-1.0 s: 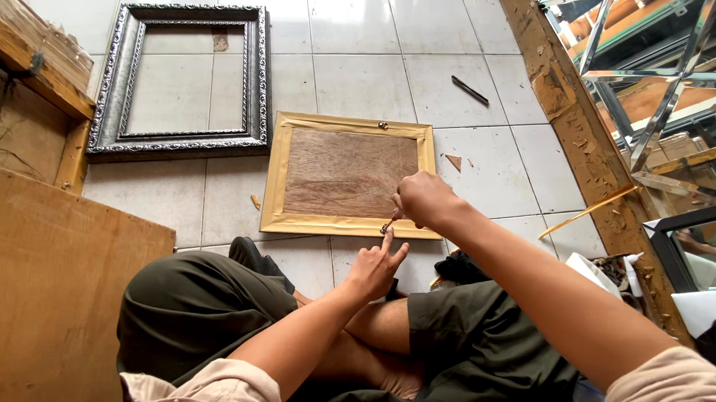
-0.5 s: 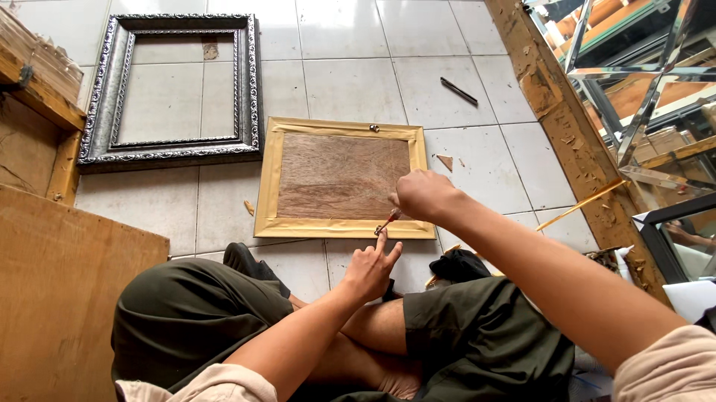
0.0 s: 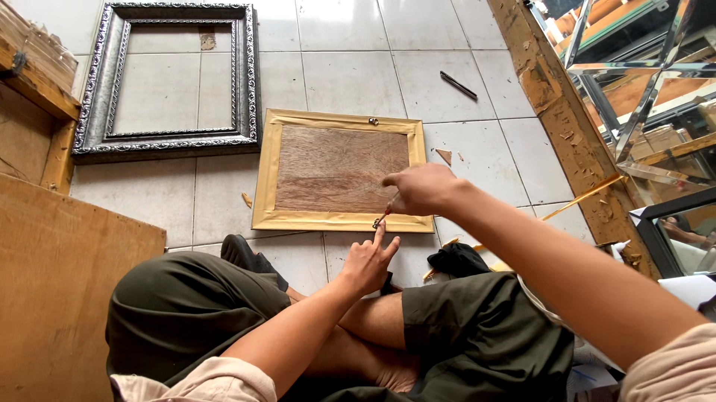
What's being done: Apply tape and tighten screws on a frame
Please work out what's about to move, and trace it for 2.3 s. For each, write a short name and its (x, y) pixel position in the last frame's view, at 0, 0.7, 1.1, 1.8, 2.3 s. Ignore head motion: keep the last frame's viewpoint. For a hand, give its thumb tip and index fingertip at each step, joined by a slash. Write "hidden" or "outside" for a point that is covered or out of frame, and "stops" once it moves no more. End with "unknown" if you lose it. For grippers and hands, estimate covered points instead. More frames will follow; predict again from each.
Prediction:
right hand: (387, 203)/(385, 187) (384, 192)/(393, 199) (389, 205)/(391, 213) (397, 199)/(383, 193) (405, 203)/(395, 212)

